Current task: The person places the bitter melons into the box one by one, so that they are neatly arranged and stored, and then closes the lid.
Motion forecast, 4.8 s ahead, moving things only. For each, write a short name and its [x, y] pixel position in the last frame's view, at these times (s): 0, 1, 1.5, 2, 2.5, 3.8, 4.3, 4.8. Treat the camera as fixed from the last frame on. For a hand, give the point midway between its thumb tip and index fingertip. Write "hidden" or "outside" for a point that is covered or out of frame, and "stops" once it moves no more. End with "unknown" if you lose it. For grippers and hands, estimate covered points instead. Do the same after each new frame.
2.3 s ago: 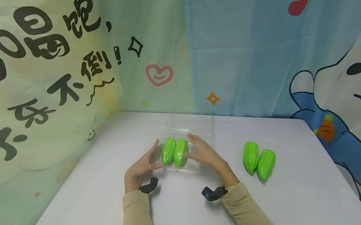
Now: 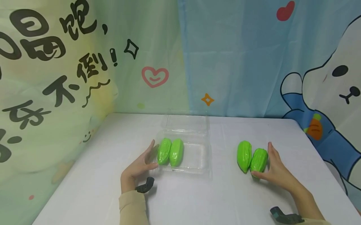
green bitter melon: [259, 162] [259, 162] [259, 162] [259, 162] [260, 162] [261, 157] [256, 154] [245, 152]

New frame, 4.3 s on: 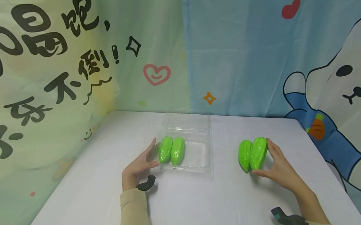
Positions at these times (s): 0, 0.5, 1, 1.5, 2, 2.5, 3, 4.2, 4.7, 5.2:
green bitter melon: [258, 154] [247, 152] [235, 150] [223, 147] [213, 146] [204, 144] [197, 144] hidden hidden [190, 147]
right hand: [261, 153] [251, 151] [240, 150] [228, 148] [217, 146] [209, 145] [202, 144] unknown

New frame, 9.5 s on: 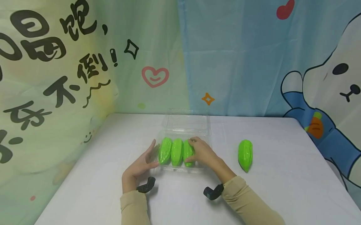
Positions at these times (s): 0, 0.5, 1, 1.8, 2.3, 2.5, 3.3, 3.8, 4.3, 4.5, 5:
right hand: [191, 149] [191, 148] [197, 142] [235, 138] [247, 143] [249, 145] [250, 150] [248, 151] [248, 150] [248, 150] [245, 146]

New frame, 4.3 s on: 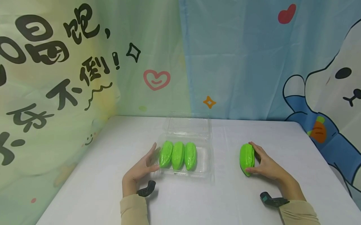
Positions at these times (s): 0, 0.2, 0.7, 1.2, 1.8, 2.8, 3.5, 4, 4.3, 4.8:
green bitter melon: [247, 159] [247, 159] [243, 156] [234, 151] [220, 149] [203, 153] [202, 155] stops
right hand: [250, 154] [250, 154] [246, 150] [237, 147] [223, 145] [206, 148] [204, 151] stops

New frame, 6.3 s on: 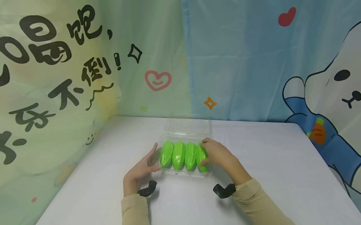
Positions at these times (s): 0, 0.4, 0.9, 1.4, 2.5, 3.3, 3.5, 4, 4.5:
right hand: [204, 153] [204, 154] [205, 153] [205, 153] [185, 148] [187, 144] [201, 131] [218, 128] [213, 130]

